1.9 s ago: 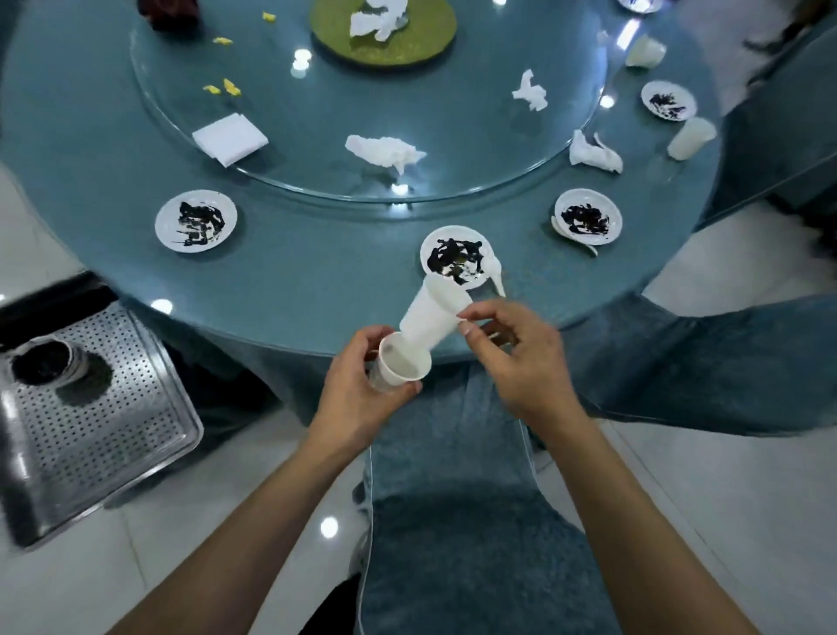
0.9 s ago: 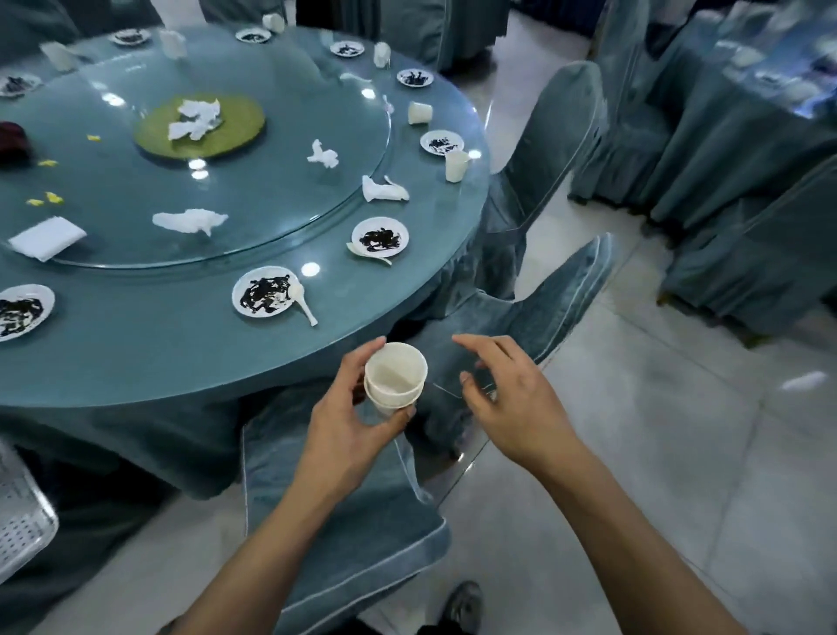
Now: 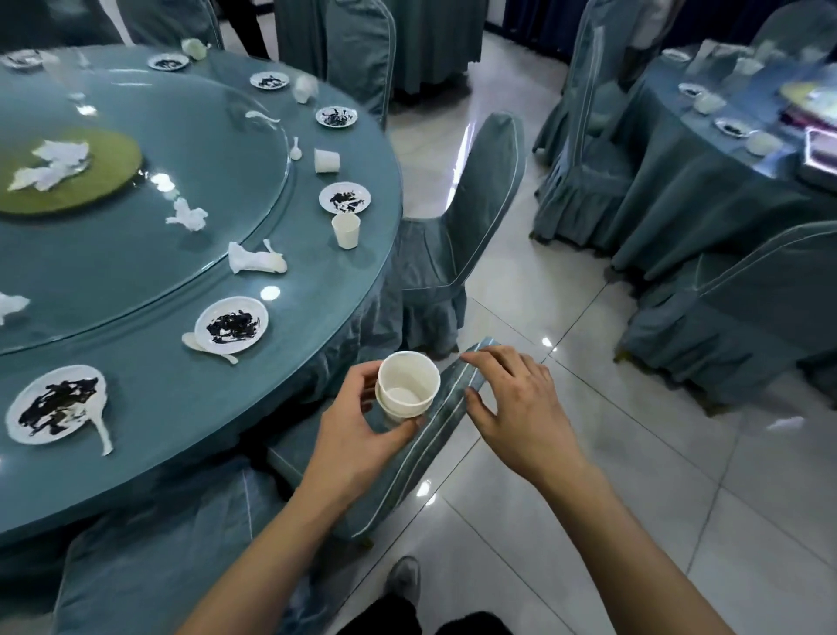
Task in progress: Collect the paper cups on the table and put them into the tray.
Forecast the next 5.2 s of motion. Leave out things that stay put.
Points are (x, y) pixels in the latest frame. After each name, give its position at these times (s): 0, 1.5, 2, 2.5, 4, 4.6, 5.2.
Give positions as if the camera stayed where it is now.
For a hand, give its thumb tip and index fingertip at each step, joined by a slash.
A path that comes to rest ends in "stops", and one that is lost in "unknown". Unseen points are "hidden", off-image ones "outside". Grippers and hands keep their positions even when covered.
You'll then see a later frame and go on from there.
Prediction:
white paper cup: (400, 408) (404, 205) (409, 215) (406, 199) (413, 149) (433, 136) (440, 81)
white paper cup: (408, 382) (394, 195) (396, 210) (396, 190) hidden hidden hidden
white paper cup: (345, 230) (345, 230) (345, 232) (378, 150) (399, 148) (421, 131) hidden
white paper cup: (327, 161) (327, 161) (327, 161) (327, 161) (327, 160) (416, 87) (432, 53)
left hand: (425, 423)/(397, 372) (416, 205)/(386, 194) (418, 212)/(391, 212) (417, 194)/(390, 192) (418, 149)/(396, 144) (440, 131)/(418, 132) (445, 80)/(428, 76)
right hand: (465, 390)/(464, 354) (390, 195)/(374, 189) (360, 234)/(329, 225) (390, 147)/(364, 140) (320, 161)/(312, 154) (425, 89)/(401, 86) (448, 38)/(420, 36)

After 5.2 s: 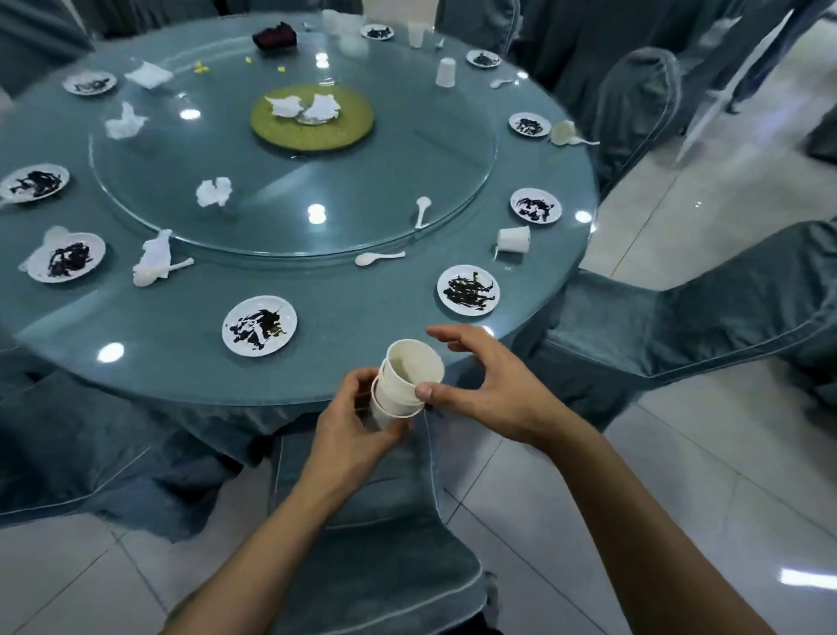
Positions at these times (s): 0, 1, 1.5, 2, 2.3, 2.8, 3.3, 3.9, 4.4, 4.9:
white paper cup: (390, 410) (539, 294) (551, 259) (566, 275) (582, 277) (671, 258) (808, 238) outside (835, 147) (790, 117)
white paper cup: (411, 369) (548, 264) (549, 237) (558, 248) (579, 251) hidden hidden hidden hidden hidden
white paper cup: (513, 240) (513, 240) (513, 240) (514, 241) (566, 217) (706, 213) (801, 211) outside (821, 127) (769, 103)
left hand: (411, 423)/(388, 380) (554, 303)/(531, 272) (566, 264)/(537, 244) (577, 276)/(550, 257) (597, 280)/(570, 259) (686, 272)/(667, 243) (823, 246)/(800, 217) outside outside/(827, 131) (797, 120)/(781, 106)
right hand: (419, 392)/(428, 329) (585, 268)/(579, 251) (548, 236)/(541, 220) (527, 248)/(522, 232) (576, 215)/(570, 197) (716, 221)/(689, 195) outside outside outside/(835, 124) (788, 98)/(772, 87)

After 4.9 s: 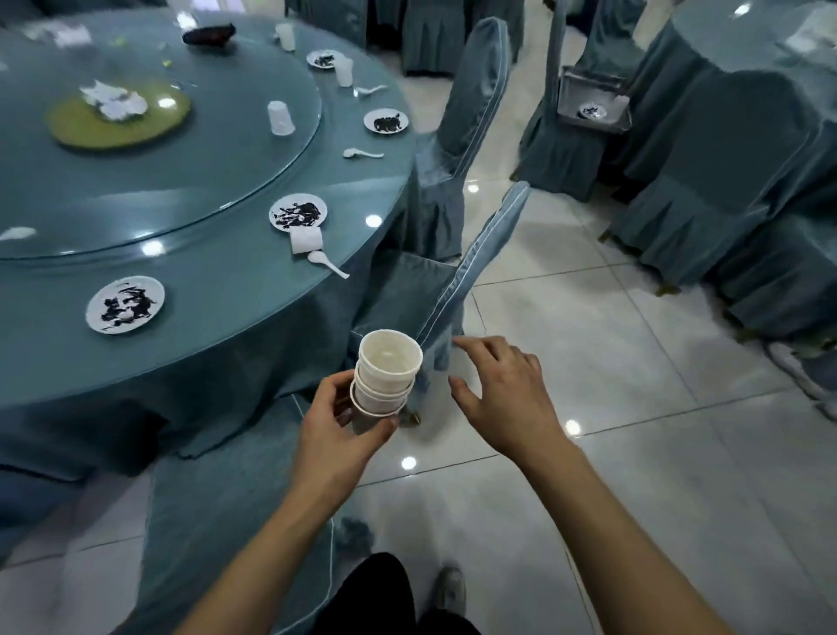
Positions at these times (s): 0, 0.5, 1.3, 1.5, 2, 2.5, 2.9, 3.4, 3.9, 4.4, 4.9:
white paper cup: (373, 410) (353, 314) (303, 268) (303, 271) (309, 261) (379, 205) (462, 167) (496, 128) (466, 90) (439, 75) (363, 86)
white paper cup: (388, 359) (354, 276) (291, 242) (291, 245) (302, 232) hidden hidden hidden hidden hidden hidden
white paper cup: (306, 240) (306, 240) (306, 240) (298, 243) (283, 173) (380, 162) (452, 141) (482, 105) (445, 71) (411, 64) (335, 82)
left hand: (400, 423)/(369, 378) (372, 320)/(341, 292) (320, 265)/(284, 254) (322, 268)/(284, 258) (329, 259)/(294, 250) (397, 208)/(369, 189) (479, 169)/(451, 155) (506, 132)/(487, 113) (475, 89)/(451, 81) (446, 73)/(426, 71) (370, 76)/(348, 93)
right hand: (454, 375)/(458, 336) (411, 271)/(407, 246) (297, 232)/(291, 211) (294, 243)/(289, 227) (282, 166)/(275, 156) (384, 153)/(372, 137) (493, 92)/(479, 84) (524, 100)/(512, 88) (487, 70)/(472, 63) (428, 56)/(412, 55) (331, 85)/(314, 85)

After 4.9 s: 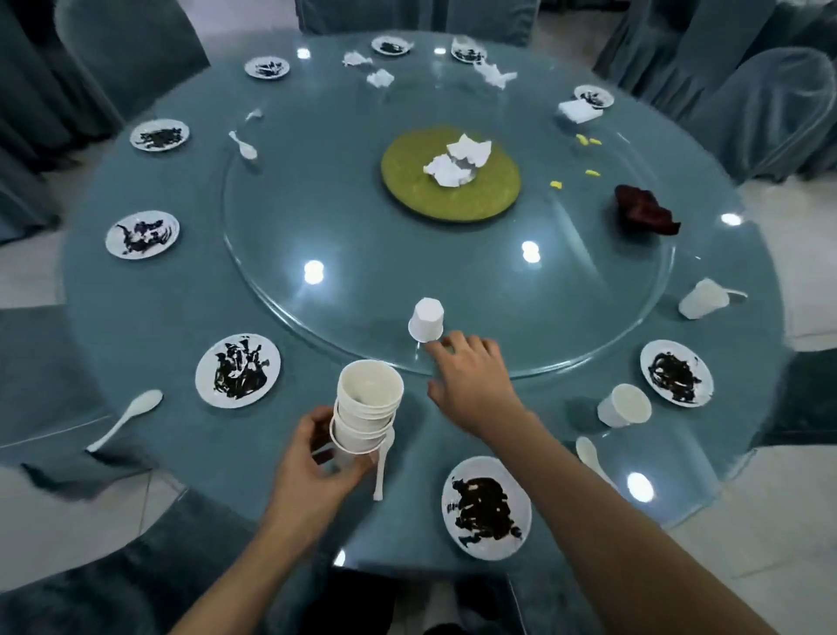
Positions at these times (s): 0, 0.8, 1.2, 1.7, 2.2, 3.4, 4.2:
white paper cup: (354, 448) (369, 397) (434, 390) (513, 429) (547, 461) outside outside
white paper cup: (370, 389) (377, 350) hidden hidden hidden hidden hidden
white paper cup: (426, 319) (415, 302) (474, 302) (554, 377) (570, 406) hidden hidden
white paper cup: (624, 406) (624, 406) (624, 406) (624, 406) (620, 405) outside outside
left hand: (377, 463)/(348, 418) (390, 407)/(360, 374) (451, 403)/(430, 365) (529, 443)/(516, 397) (560, 478)/(546, 431) outside outside
right hand: (436, 383)/(434, 354) (406, 311)/(418, 283) (479, 313)/(485, 278) (562, 400)/(575, 347) (614, 420)/(638, 387) outside outside

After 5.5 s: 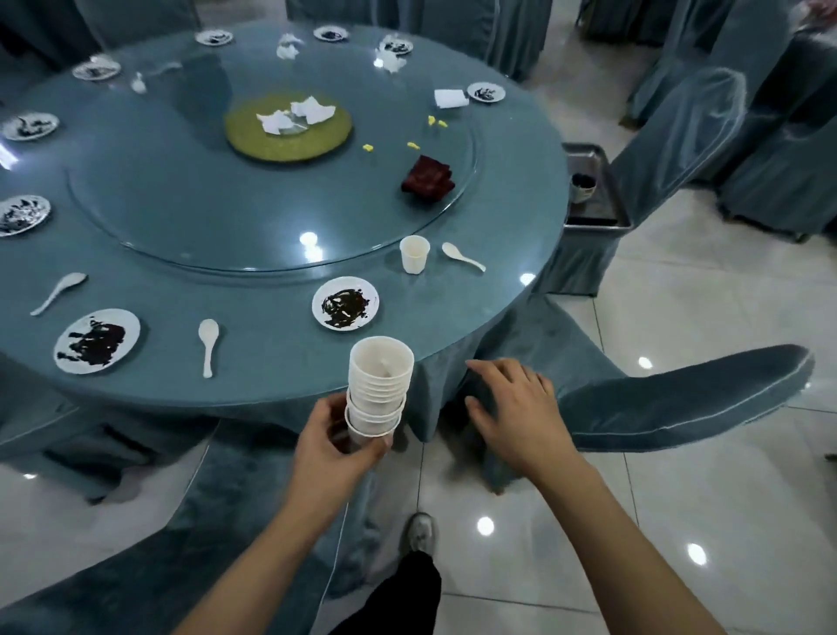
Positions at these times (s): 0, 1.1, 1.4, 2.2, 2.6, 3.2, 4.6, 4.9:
white paper cup: (370, 431) (380, 323) (391, 329) (538, 346) (684, 348) (766, 297) (658, 175) (623, 167)
white paper cup: (381, 363) (387, 251) (400, 258) hidden hidden hidden hidden hidden
white paper cup: (415, 254) (412, 252) (423, 228) (588, 279) (726, 285) (800, 238) (663, 131) (627, 130)
left hand: (393, 447)/(364, 405) (400, 302)/(371, 285) (406, 318)/(382, 289) (570, 352)/(545, 316) (733, 362)/(703, 323) (814, 299)/(786, 269) (690, 154)/(663, 153) (643, 154)/(622, 154)
right hand: (468, 394)/(471, 357) (407, 261)/(409, 235) (414, 223)/(426, 213) (605, 262)/(592, 243) (829, 298)/(814, 278) outside (700, 123)/(687, 109) (647, 130)/(631, 121)

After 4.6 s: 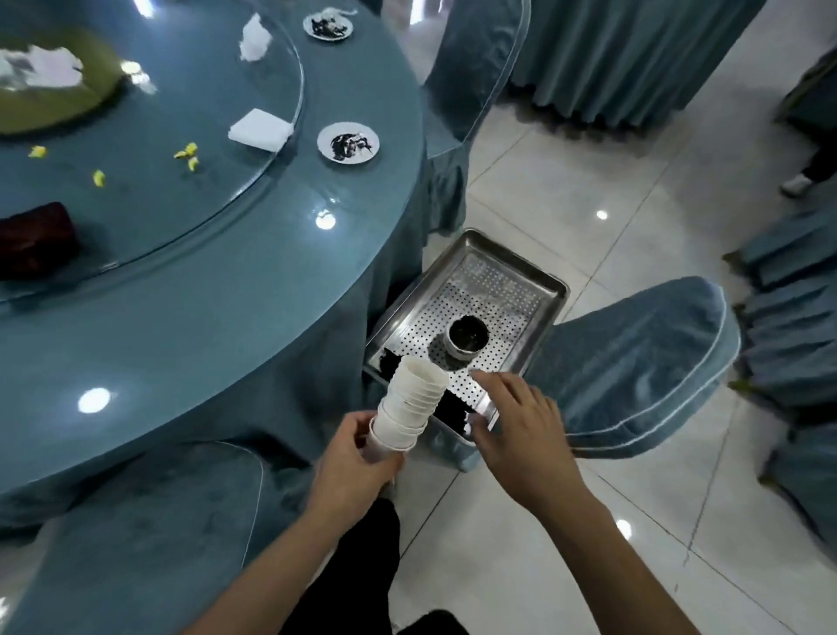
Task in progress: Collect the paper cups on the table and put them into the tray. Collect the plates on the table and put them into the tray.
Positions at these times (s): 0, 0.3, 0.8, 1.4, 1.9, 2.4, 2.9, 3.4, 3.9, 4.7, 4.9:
white paper cup: (386, 443) (407, 378) (409, 340) (407, 329) (400, 334) stops
white paper cup: (421, 378) (439, 331) (434, 316) stops
small white plate with dark sauce: (348, 143) (348, 143) (348, 143) (348, 143) (348, 143) (348, 143) (348, 143) (349, 142) (324, 170) (97, 398) (14, 506)
left hand: (408, 463)/(383, 420) (428, 380)/(407, 357) (421, 340)/(406, 324) (416, 327)/(406, 309) (418, 273)/(408, 259) (321, 229)/(313, 219) (248, 232)/(242, 222) (274, 210)/(268, 208) (276, 216)/(269, 217) (58, 450)/outside outside
right hand: (473, 415)/(474, 370) (450, 346)/(449, 311) (436, 312)/(436, 300) (437, 306)/(435, 292) (433, 265)/(425, 244) (357, 214)/(351, 192) (313, 197)/(311, 182) (363, 144)/(380, 148) (348, 157)/(349, 159) (130, 349)/(129, 349) (40, 442)/(54, 446)

